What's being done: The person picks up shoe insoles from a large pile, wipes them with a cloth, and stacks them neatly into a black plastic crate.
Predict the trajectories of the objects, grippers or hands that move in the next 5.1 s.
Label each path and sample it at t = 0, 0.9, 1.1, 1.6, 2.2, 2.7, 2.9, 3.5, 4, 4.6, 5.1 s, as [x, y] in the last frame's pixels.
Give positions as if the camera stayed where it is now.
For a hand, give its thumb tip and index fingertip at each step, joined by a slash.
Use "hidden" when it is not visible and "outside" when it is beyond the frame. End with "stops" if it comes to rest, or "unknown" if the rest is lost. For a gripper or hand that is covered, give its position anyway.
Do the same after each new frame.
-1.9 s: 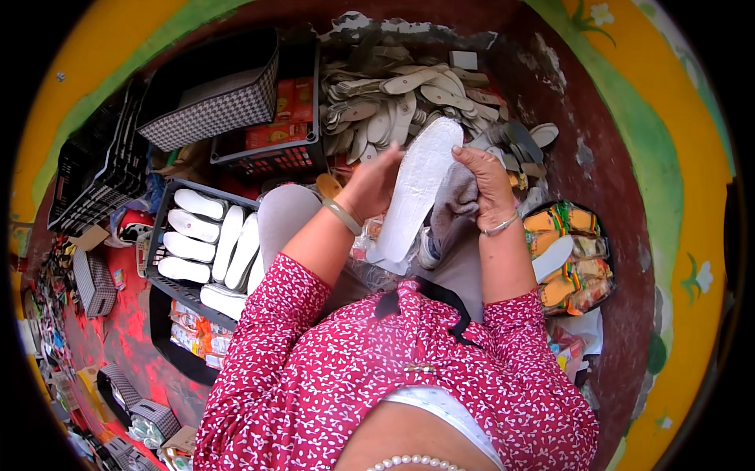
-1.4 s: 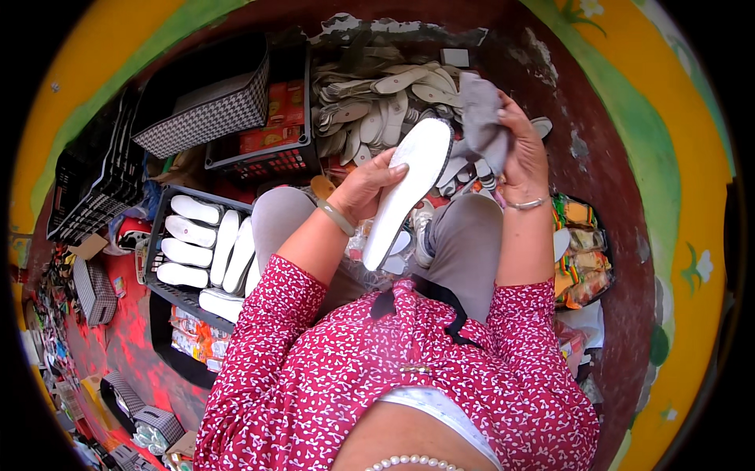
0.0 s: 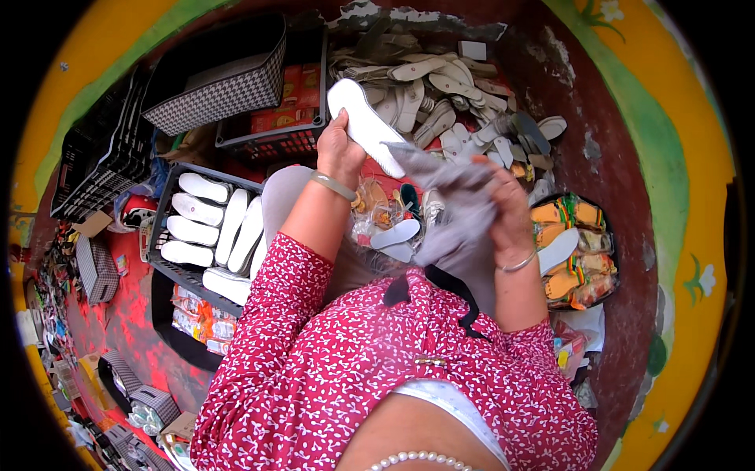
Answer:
stack of white insoles: [368, 127] [403, 153] [413, 166] [434, 164] [424, 182] [387, 130] [372, 124] [377, 129] [377, 138] stops
gray cloth: [452, 203] [415, 169] [445, 162] [487, 161] [471, 130] [470, 178] [447, 215] [433, 230] stops
left hand: [342, 109]/[353, 102] [405, 124]/[413, 116] [419, 140]/[429, 128] [431, 158]/[440, 147] [428, 168]/[438, 150] [366, 105]/[373, 94] [346, 102]/[348, 90] [355, 106]/[345, 77] [342, 96]/[336, 70] [350, 110]/[342, 71] [355, 116]/[346, 74]
right hand: [491, 183]/[474, 158] [426, 166]/[426, 155] [456, 145]/[460, 134] [504, 134]/[507, 119] [441, 162]/[430, 145] [505, 149]/[494, 149] [444, 170]/[436, 168] [434, 180]/[426, 184] [438, 185]/[430, 186] stops

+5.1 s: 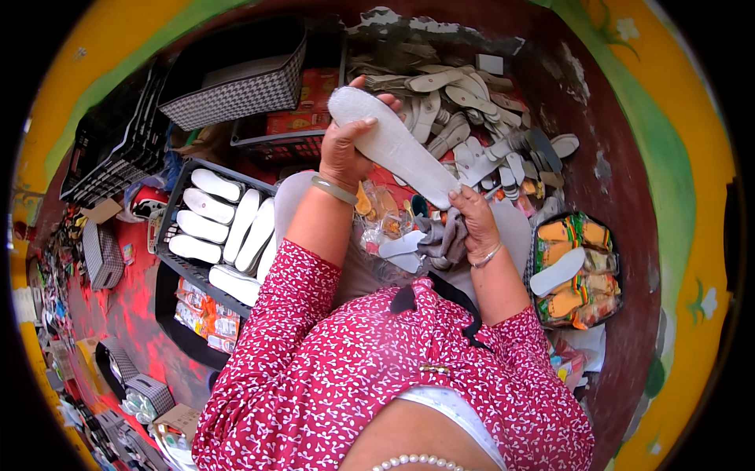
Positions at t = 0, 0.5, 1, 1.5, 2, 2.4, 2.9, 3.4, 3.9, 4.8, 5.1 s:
stack of white insoles: [395, 146] [397, 145] [424, 137] [392, 153] [384, 166] [405, 157] [394, 144] [358, 169] [247, 227] [276, 232] [278, 230]
gray cloth: [445, 240] [444, 241] [454, 233] [437, 248] [422, 257] [418, 249] [415, 247] [429, 240] [443, 233] stops
left hand: [372, 123]/[364, 80] [373, 119]/[364, 81] [392, 114]/[385, 79] [340, 144]/[336, 92] [330, 154]/[309, 110] [376, 194]/[347, 149] [360, 195]/[350, 160] [279, 184]/[287, 170] [231, 258]/[233, 255] [263, 258]/[273, 255] [233, 256]/[241, 256]
right hand: [451, 192]/[443, 190] [449, 191]/[438, 192] [467, 183]/[459, 184] [441, 210]/[434, 211] [421, 211]/[411, 202] [412, 209]/[405, 200] [407, 209]/[401, 204] [429, 190]/[417, 176] [438, 178]/[428, 180] [434, 185]/[427, 188] [435, 186]/[427, 187]

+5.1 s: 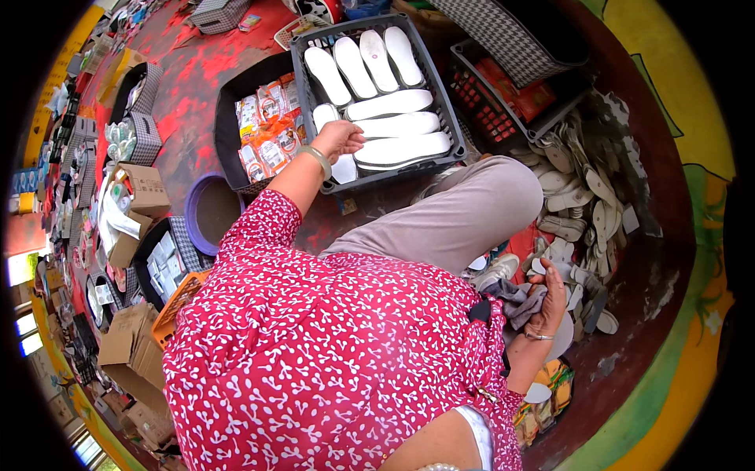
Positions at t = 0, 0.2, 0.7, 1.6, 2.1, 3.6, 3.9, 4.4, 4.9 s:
gray cloth: [519, 300] [519, 299] [516, 298] [511, 300] [506, 311] [483, 380] [532, 393] [616, 271] [614, 289]
stack of white insoles: [537, 393] [537, 393] [537, 393] [537, 393] [537, 393] [523, 375] [578, 380] [648, 189] [638, 257]
left hand: [357, 126]/[361, 133] [363, 144]/[355, 137] [359, 156]/[359, 148] [401, 160]/[395, 162] [388, 156]/[388, 157] [431, 128]/[426, 128] [497, 125]/[489, 125] [652, 220]/[653, 176] [622, 283]/[632, 256]
right hand: [552, 267]/[545, 260] [551, 268]/[544, 261] [545, 265]/[538, 258] [535, 267]/[527, 260] [529, 268]/[520, 258] [513, 376]/[509, 375] [566, 387]/[567, 383] [594, 238]/[606, 242] [643, 298]/[646, 265]

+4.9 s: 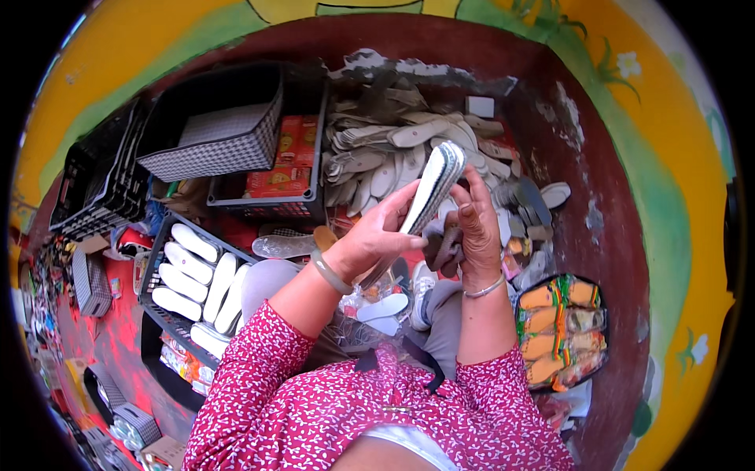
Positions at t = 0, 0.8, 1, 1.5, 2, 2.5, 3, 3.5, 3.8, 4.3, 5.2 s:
gray cloth: [446, 247] [437, 282] [435, 283] [433, 274] [447, 266] [448, 267] [450, 253] [391, 309] [394, 309] [399, 308] [386, 303]
stack of white insoles: [427, 200] [412, 257] [411, 257] [406, 249] [398, 230] [374, 234] [411, 160] [313, 209] [314, 217] [314, 229] [339, 185]
left hand: [427, 251]/[439, 192] [425, 296]/[432, 222] [414, 283]/[439, 226] [422, 258]/[438, 226] [406, 254]/[398, 189] [394, 257]/[407, 198] [378, 198]/[328, 155] [274, 190]/[299, 148] [261, 193]/[282, 153] [241, 185]/[252, 153] [329, 169]/[330, 154]
right hand: [472, 224]/[466, 174] [425, 249]/[432, 195] [438, 240]/[437, 191] [427, 225]/[430, 192] [440, 215]/[439, 195] [438, 223]/[440, 220] [469, 212]/[465, 201] [383, 259]/[375, 259] [385, 271]/[376, 262] [392, 267]/[372, 261] [390, 246]/[374, 242]

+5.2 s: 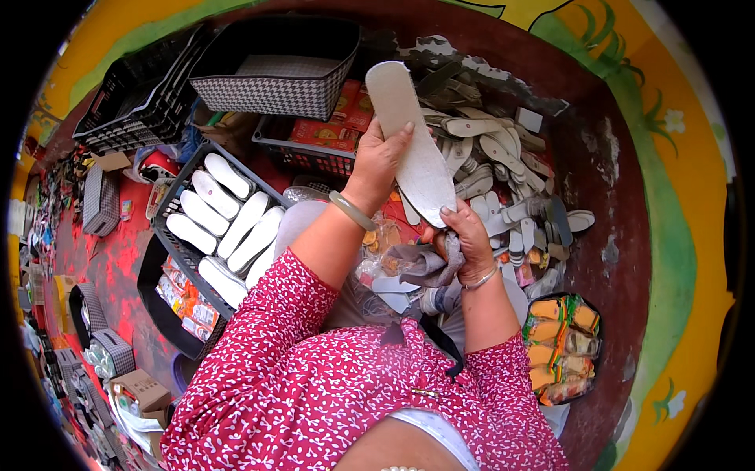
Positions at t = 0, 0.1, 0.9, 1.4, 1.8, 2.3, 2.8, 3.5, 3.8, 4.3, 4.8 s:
gray cloth: [429, 261] [433, 261] [440, 258] [434, 264] [433, 256] [433, 253] [429, 269] [439, 257] [478, 231] [494, 234] [487, 248]
stack of white insoles: [412, 145] [409, 147] [404, 148] [399, 148] [415, 141] [409, 138] [407, 149] [403, 157] [454, 159] [485, 181] [447, 228]
left hand: [410, 127]/[412, 115] [406, 125]/[413, 115] [416, 132]/[422, 108] [409, 130]/[414, 103] [425, 146]/[425, 116] [420, 144]/[424, 116] [395, 122]/[399, 100] [388, 121]/[391, 90] [399, 124]/[404, 105] [431, 168]/[435, 150] [461, 197]/[466, 187]
right hand: [446, 210]/[430, 204] [440, 207]/[427, 201] [435, 212]/[422, 203] [441, 213]/[423, 212] [440, 205]/[428, 203] [440, 206]/[426, 198] [459, 214]/[436, 211] [445, 217]/[434, 212] [517, 196]/[512, 202] [535, 197]/[530, 191] [482, 208]/[477, 197]

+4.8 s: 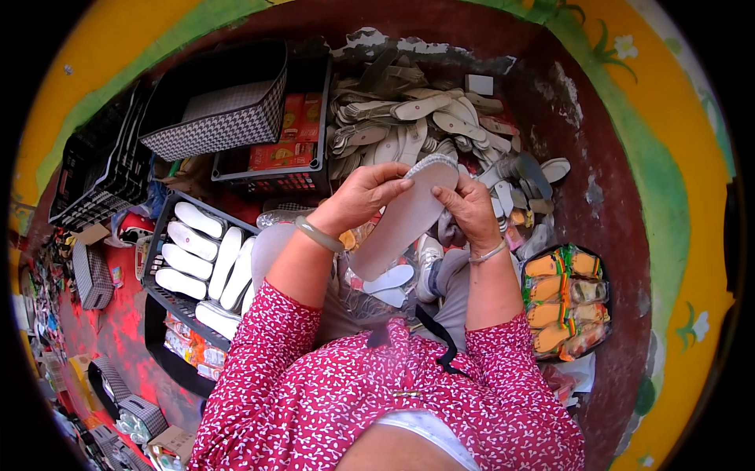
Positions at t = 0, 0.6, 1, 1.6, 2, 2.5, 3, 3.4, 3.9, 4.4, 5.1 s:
gray cloth: [451, 226] [437, 218] [449, 220] [457, 216] [458, 214] [452, 216] [400, 242] [402, 243] [406, 255] [425, 248] [426, 294]
stack of white insoles: [405, 218] [404, 210] [404, 216] [408, 208] [407, 212] [381, 166] [354, 159] [361, 150] [362, 155] [377, 156] [403, 184]
left hand: [409, 183]/[415, 170] [407, 173]/[412, 151] [410, 179]/[418, 168] [420, 199]/[422, 192] [411, 208]/[411, 198] [376, 148]/[382, 146] [343, 139]/[349, 135] [349, 136]/[352, 129] [330, 124]/[334, 104] [342, 120]/[334, 98] [384, 163]/[383, 132]
right hand: [434, 188]/[428, 177] [440, 172]/[448, 153] [443, 172]/[438, 154] [458, 168]/[453, 163] [468, 164]/[464, 165] [465, 162]/[457, 170] [383, 199]/[385, 203] [391, 193]/[383, 192] [406, 193]/[393, 193] [428, 191]/[416, 185] [435, 242]/[430, 221]

